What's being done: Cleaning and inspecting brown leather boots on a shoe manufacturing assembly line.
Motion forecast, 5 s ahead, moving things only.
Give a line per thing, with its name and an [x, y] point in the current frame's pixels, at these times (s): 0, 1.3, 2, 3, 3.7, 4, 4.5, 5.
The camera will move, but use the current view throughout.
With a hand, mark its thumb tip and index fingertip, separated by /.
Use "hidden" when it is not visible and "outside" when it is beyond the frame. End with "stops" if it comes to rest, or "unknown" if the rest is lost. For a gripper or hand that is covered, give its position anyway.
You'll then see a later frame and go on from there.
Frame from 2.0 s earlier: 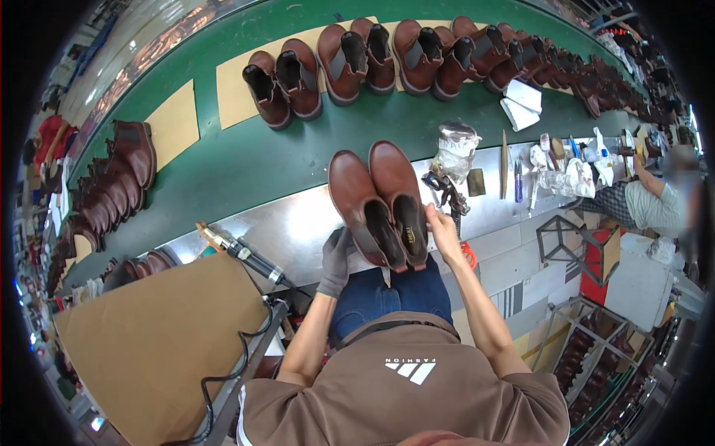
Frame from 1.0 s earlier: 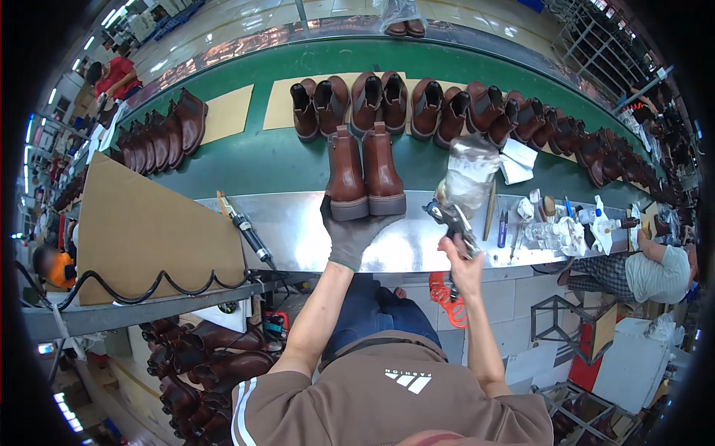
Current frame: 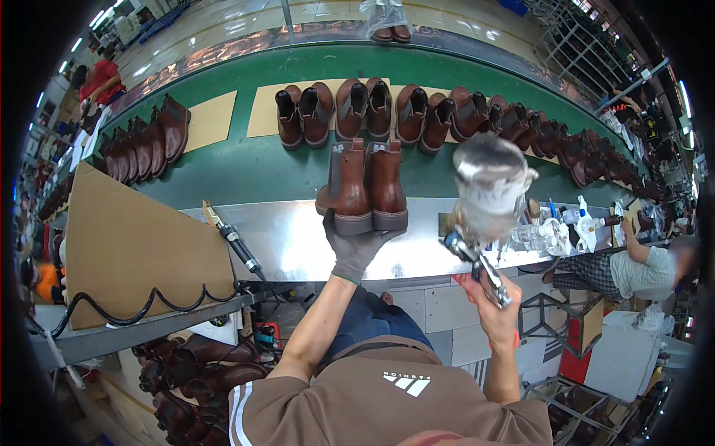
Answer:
brown leather ankle boot: [347, 187] [363, 198] [324, 223] [341, 201] [342, 219] [344, 220] [359, 284] [369, 296]
brown leather ankle boot: [385, 186] [401, 215] [344, 225] [298, 207] [303, 235] [311, 234] stops
spray gun with cup: [480, 229] [425, 211] stops
small olive sanding pad: [446, 224] [446, 224] [446, 224] [446, 224] [446, 224] [449, 227] [396, 244] [367, 252]
left hand: [329, 203]/[368, 182] [343, 221]/[374, 207] [302, 236]/[328, 222] [311, 218]/[315, 203] [277, 229]/[278, 223] [335, 208]/[334, 194] [374, 228]/[375, 230] [379, 233]/[381, 239]
right hand: [462, 286]/[475, 263] [404, 219]/[423, 177] [369, 220]/[337, 203] [439, 253]/[447, 244] [447, 239]/[454, 233] [443, 227]/[455, 224] [402, 254]/[397, 240] [386, 260]/[374, 253]

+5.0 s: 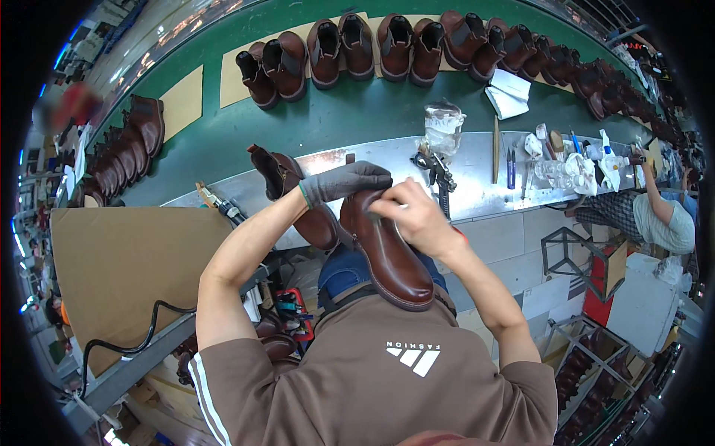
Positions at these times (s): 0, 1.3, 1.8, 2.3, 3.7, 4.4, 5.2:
brown leather ankle boot: [385, 248] [383, 245] [384, 251] [386, 227] [375, 157] [364, 175] [307, 179]
small olive sanding pad: [374, 209] [391, 198] [379, 202] [444, 171] [474, 162] stops
left hand: [387, 182]/[391, 188] [386, 184]/[394, 187] [387, 188]/[394, 189] [369, 174]/[378, 178] [352, 114]/[363, 112] [353, 173]/[351, 166] [292, 174]/[291, 163]
right hand: [397, 214]/[382, 209] [408, 206]/[401, 193] [407, 211]/[399, 201] [437, 184]/[441, 167] [426, 188]/[437, 178] [486, 199]/[485, 187] [584, 187]/[587, 171]

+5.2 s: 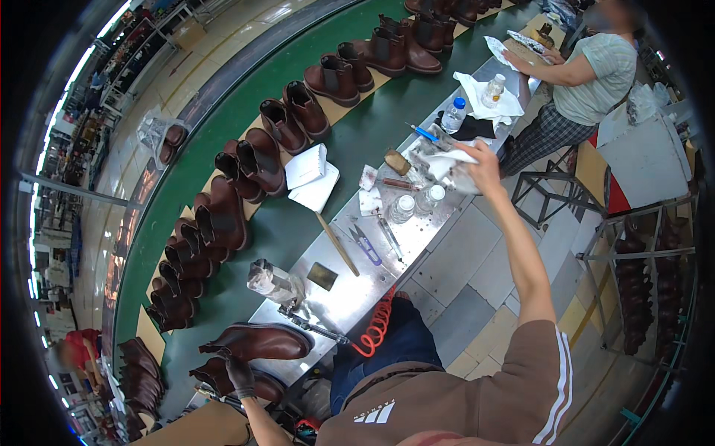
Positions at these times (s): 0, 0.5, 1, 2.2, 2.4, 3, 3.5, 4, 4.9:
brown leather ankle boot: [259, 342] [264, 348] [285, 360] [280, 371] [280, 368] [280, 367] [284, 365] [270, 359] [252, 326]
spray gun with cup: [289, 303] [289, 303] [289, 303] [289, 303] [289, 303] [289, 303] [289, 303] [289, 303] [255, 338]
stained white cloth: [450, 166] [453, 232] [459, 226] [275, 376] [277, 371] [278, 372] [280, 369] [339, 300] [337, 271]
left hand: [238, 356]/[233, 348] [224, 336]/[228, 327] [243, 336]/[253, 330] [250, 338]/[262, 337] [251, 337]/[263, 334] [251, 336]/[265, 335] [256, 336]/[270, 335] [233, 339]/[242, 331] [213, 314]/[220, 307]
right hand: [469, 167]/[458, 149] [452, 208]/[449, 187] [463, 192]/[458, 181] [270, 362]/[251, 337] [273, 360]/[251, 332] [273, 354]/[254, 329] [273, 352]/[257, 328] [340, 278]/[322, 255] [287, 368]/[276, 351]

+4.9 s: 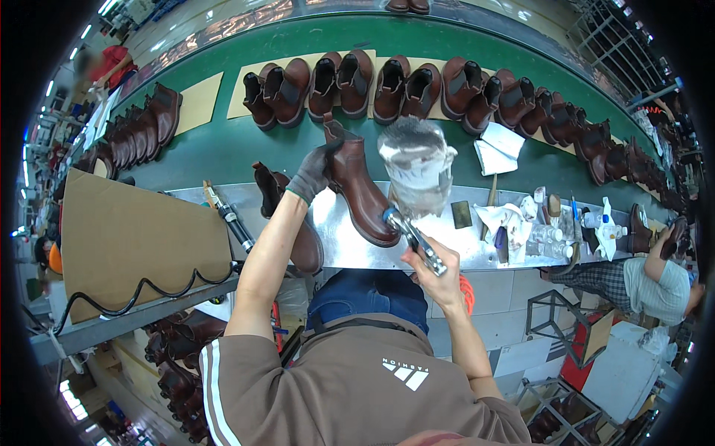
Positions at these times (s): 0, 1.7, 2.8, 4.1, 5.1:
brown leather ankle boot: [360, 187] hidden hidden [329, 170] [274, 140]
brown leather ankle boot: [293, 223] hidden hidden [290, 184] [239, 162]
spray gun with cup: [414, 204] [422, 193] [387, 172] [365, 168] [343, 172]
right hand: [409, 256]/[415, 233] [397, 222]/[401, 202] [356, 232]/[371, 210] [355, 220]/[363, 213] [348, 234]/[350, 225]

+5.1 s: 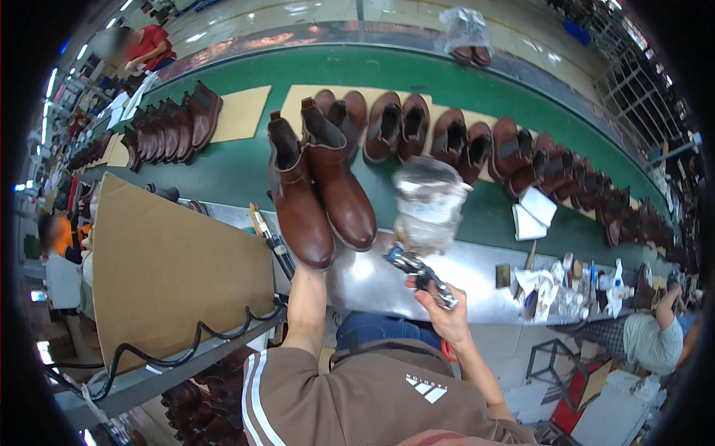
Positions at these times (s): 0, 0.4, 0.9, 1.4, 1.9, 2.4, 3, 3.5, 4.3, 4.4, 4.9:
brown leather ankle boot: [337, 181] [272, 124] [249, 116] stops
brown leather ankle boot: [298, 197] [241, 129] [227, 116] stops
brown leather ankle boot: [324, 103] [324, 103] [324, 103] [316, 110] [316, 141] [356, 289] [412, 281] [385, 263] [374, 280] [377, 282] [402, 257]
brown leather ankle boot: [350, 120] [350, 120] [350, 120] [352, 116] [348, 154] [402, 262] [431, 256] [423, 269] [451, 293] [447, 289] [431, 267]
spray gun with cup: [423, 240] [499, 249] [490, 241] [491, 267] stops
left hand: [323, 196]/[331, 191] [256, 123]/[265, 122] [214, 96]/[214, 99] [351, 138]/[341, 109] [347, 170]/[339, 171] [335, 301]/[332, 290] [338, 251]/[377, 257] [373, 244]/[369, 241] [385, 241]/[392, 233] [374, 234]/[397, 229] [393, 229]/[386, 210]
right hand: [419, 298]/[420, 289] [487, 290]/[487, 294] [487, 292]/[485, 303] [485, 300]/[486, 304] [494, 295]/[509, 288] [441, 264]/[424, 264] [455, 268]/[430, 266] [462, 263]/[442, 264] [453, 251]/[437, 254] [459, 252]/[440, 254] [432, 248]/[465, 225]

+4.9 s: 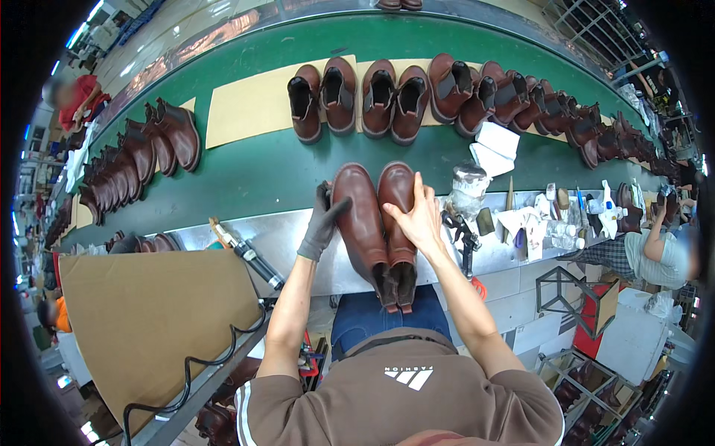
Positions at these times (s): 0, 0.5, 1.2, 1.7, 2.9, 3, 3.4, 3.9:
brown leather ankle boot: [361, 229] [358, 232] [361, 235] [366, 235] [371, 225] [356, 218] [232, 193] [199, 178]
brown leather ankle boot: [399, 229] [403, 233] [406, 229] [410, 231] [409, 216] [397, 211] [408, 215] [408, 215]
spray gun with cup: [464, 210] [464, 212] [428, 178] [448, 192] [470, 182] [462, 192] [450, 205] [461, 210]
left hand: [345, 201]/[334, 182] [363, 201]/[376, 194] [366, 202]/[371, 190] [372, 205]/[377, 191] [346, 183]/[361, 178] [339, 200]/[346, 190] [209, 198]/[209, 197] [207, 184]/[196, 187]
right hand: [392, 209]/[423, 175] [464, 254]/[480, 242] [428, 244]/[434, 214] [440, 257]/[449, 227] [457, 216]/[463, 226] [453, 222]/[460, 235] [450, 234]/[454, 237] [464, 252]/[480, 239]

